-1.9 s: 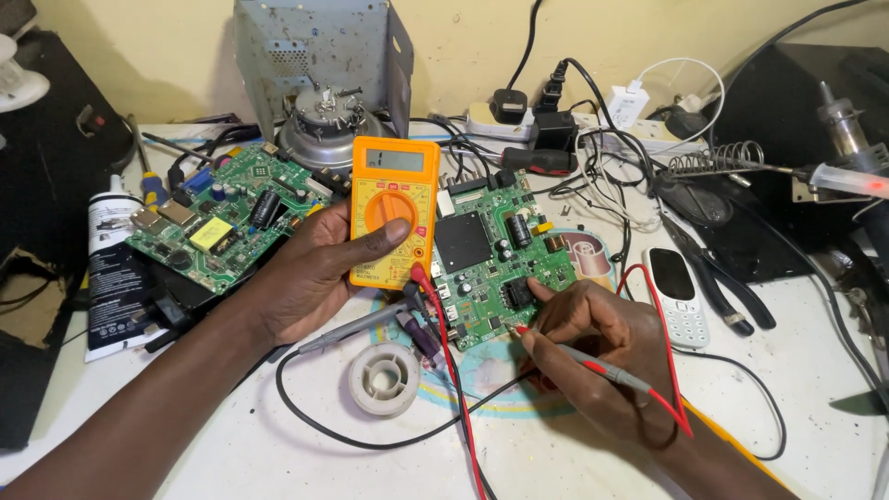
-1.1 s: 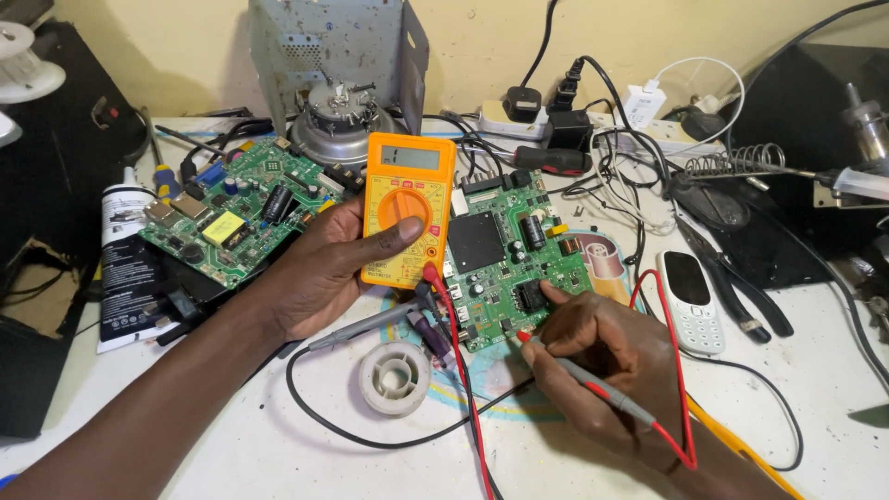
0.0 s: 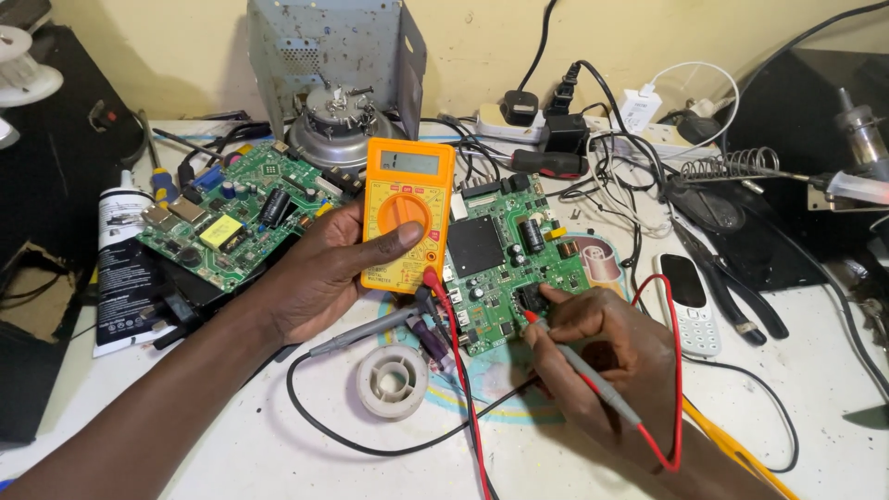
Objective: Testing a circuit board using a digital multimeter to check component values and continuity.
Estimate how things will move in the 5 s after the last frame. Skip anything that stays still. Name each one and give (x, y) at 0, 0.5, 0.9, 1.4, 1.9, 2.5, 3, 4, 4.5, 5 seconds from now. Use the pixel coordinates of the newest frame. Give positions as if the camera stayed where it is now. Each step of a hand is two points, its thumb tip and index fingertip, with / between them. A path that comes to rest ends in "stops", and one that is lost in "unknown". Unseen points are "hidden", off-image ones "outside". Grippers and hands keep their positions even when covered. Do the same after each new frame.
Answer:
red and grey test probe: (582, 369) (577, 342) (576, 342) (577, 340) (599, 308) (599, 273) (599, 274) (600, 330) (586, 343) (584, 338)
left hand: (413, 233)/(429, 206) (417, 239)/(435, 217) (417, 238)/(437, 218) (418, 239)/(433, 215) (418, 239)/(434, 213) (420, 238)/(439, 219) (421, 242)/(438, 219) (413, 231)/(437, 209) (408, 219)/(430, 207) (420, 256)/(429, 209)
right hand: (537, 329)/(560, 351) (539, 314)/(551, 318) (538, 315)/(548, 323) (535, 313)/(548, 319) (544, 291)/(550, 273) (555, 275)/(545, 267) (552, 273)/(542, 273) (542, 314)/(575, 316) (529, 328)/(558, 333) (531, 322)/(553, 326)

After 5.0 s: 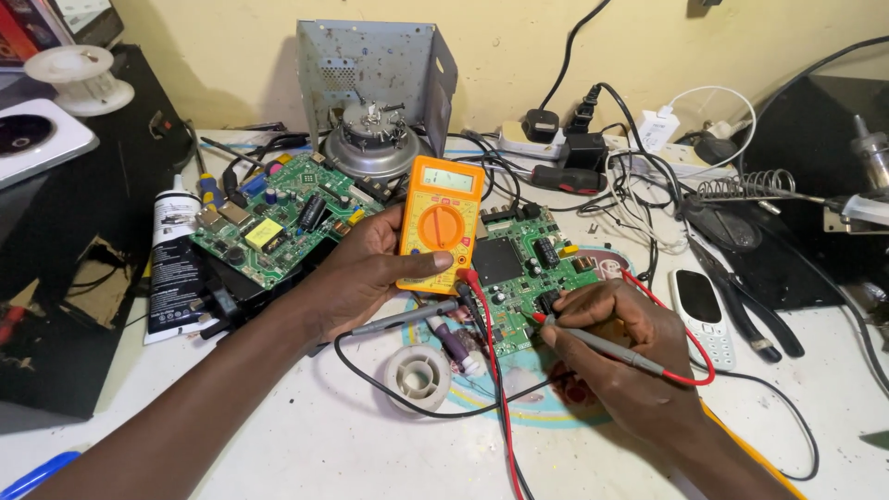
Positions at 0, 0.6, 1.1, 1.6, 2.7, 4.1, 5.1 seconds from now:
red and grey test probe: (601, 344) (599, 347) (596, 344) (597, 344) (593, 288) stops
right hand: (550, 328)/(572, 333) (548, 328)/(577, 343) (545, 331)/(576, 343) (548, 330)/(574, 340) (556, 295)/(538, 293) stops

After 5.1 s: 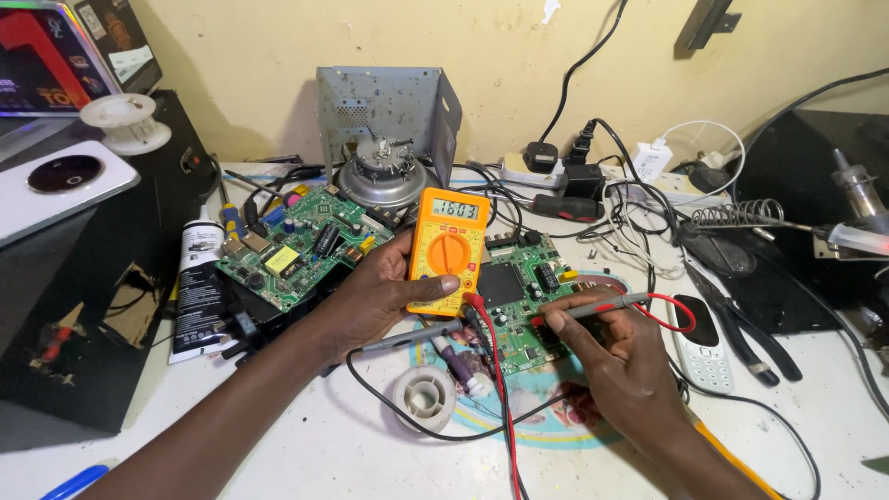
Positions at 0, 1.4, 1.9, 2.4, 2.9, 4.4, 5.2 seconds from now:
red and grey test probe: (593, 308) (608, 332) (612, 334) (607, 343) (604, 351) (601, 330) (598, 326)
right hand: (557, 314)/(542, 314) (570, 321)/(558, 298) (570, 325)/(563, 310) (564, 334)/(559, 316) (560, 337)/(559, 326) (557, 325)/(551, 321) (557, 326)/(550, 317)

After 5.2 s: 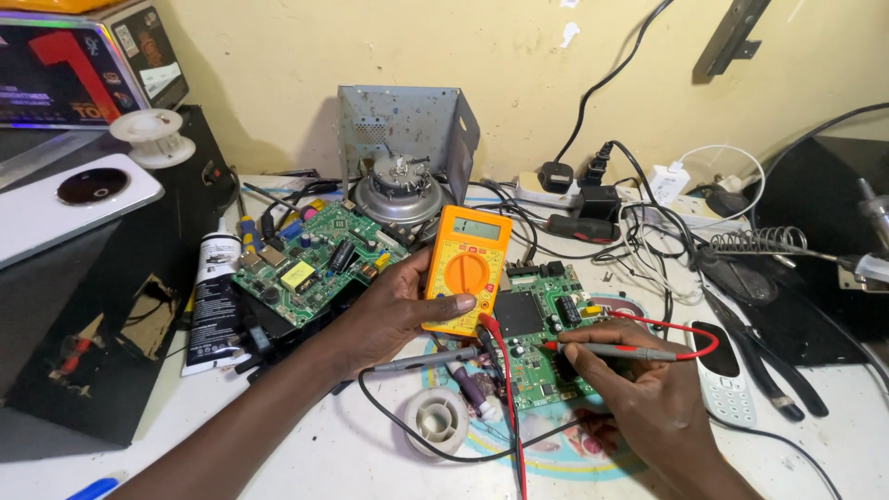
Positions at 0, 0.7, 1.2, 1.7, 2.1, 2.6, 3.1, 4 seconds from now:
red and grey test probe: (614, 350) (612, 348) (612, 349) (612, 345) (609, 343) (625, 352) (626, 383) (598, 407)
right hand: (573, 349)/(565, 339) (568, 345)/(562, 341) (568, 346)/(563, 339) (569, 343)/(566, 343) (570, 345)/(559, 348) (581, 348)/(573, 342) (572, 367)/(578, 354) (559, 371)/(564, 355)

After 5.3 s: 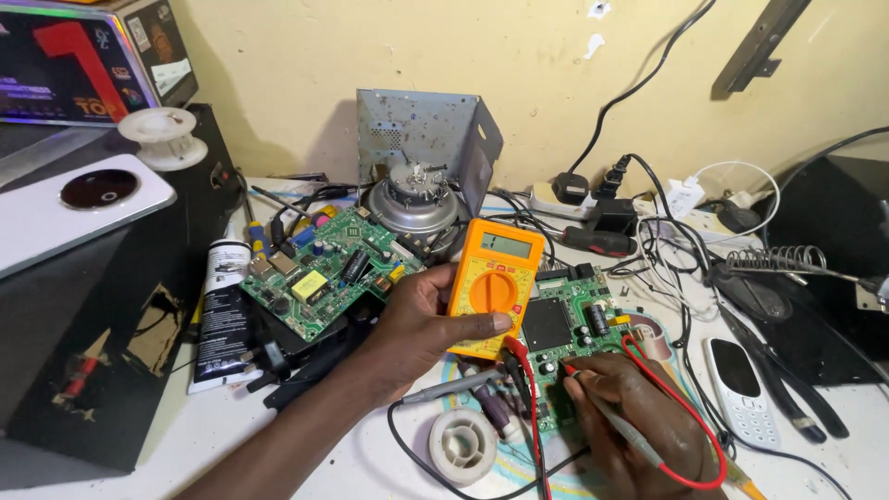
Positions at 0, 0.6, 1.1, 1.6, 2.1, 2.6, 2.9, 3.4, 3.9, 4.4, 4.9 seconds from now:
red and grey test probe: (611, 414) (619, 431) (617, 439) (611, 438) (600, 438) (604, 436) (602, 436) (606, 435) (615, 435) (655, 419) (682, 398)
right hand: (572, 383)/(568, 370) (576, 396)/(590, 393) (579, 391)/(594, 400) (571, 392)/(593, 398) (570, 384)/(596, 408) (573, 383)/(598, 409) (572, 385)/(596, 407) (588, 398)/(596, 399) (578, 388)/(595, 402) (612, 379)/(617, 366) (623, 358)/(642, 349)

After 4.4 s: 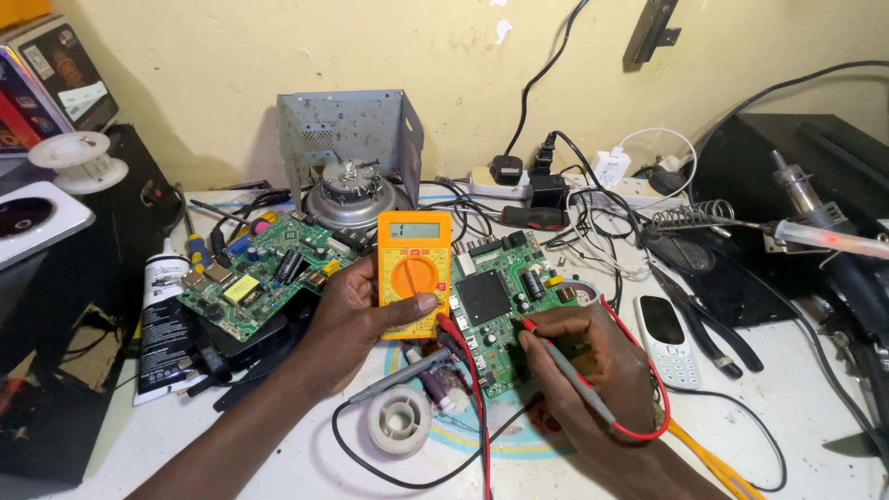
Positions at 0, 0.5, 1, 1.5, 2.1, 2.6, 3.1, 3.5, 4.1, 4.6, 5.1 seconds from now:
red and grey test probe: (569, 372) (598, 351) (590, 345) (605, 346) (596, 374) (607, 370) (595, 358) (600, 370) (600, 376) (583, 395) (593, 362)
left hand: (433, 305)/(427, 266) (437, 304)/(430, 268) (437, 301)/(422, 257) (425, 294)/(414, 245) (422, 287)/(411, 234) (422, 284)/(410, 236) (422, 287)/(410, 232) (421, 289)/(413, 240) stops
right hand: (529, 341)/(536, 329) (543, 322)/(562, 312) (540, 326)/(555, 315) (550, 327)/(567, 306) (537, 353)/(557, 342) (549, 342)/(570, 339) (545, 339)/(562, 324) (548, 342)/(562, 332) (546, 346)/(559, 339) (527, 369)/(543, 367) (544, 343)/(555, 330)

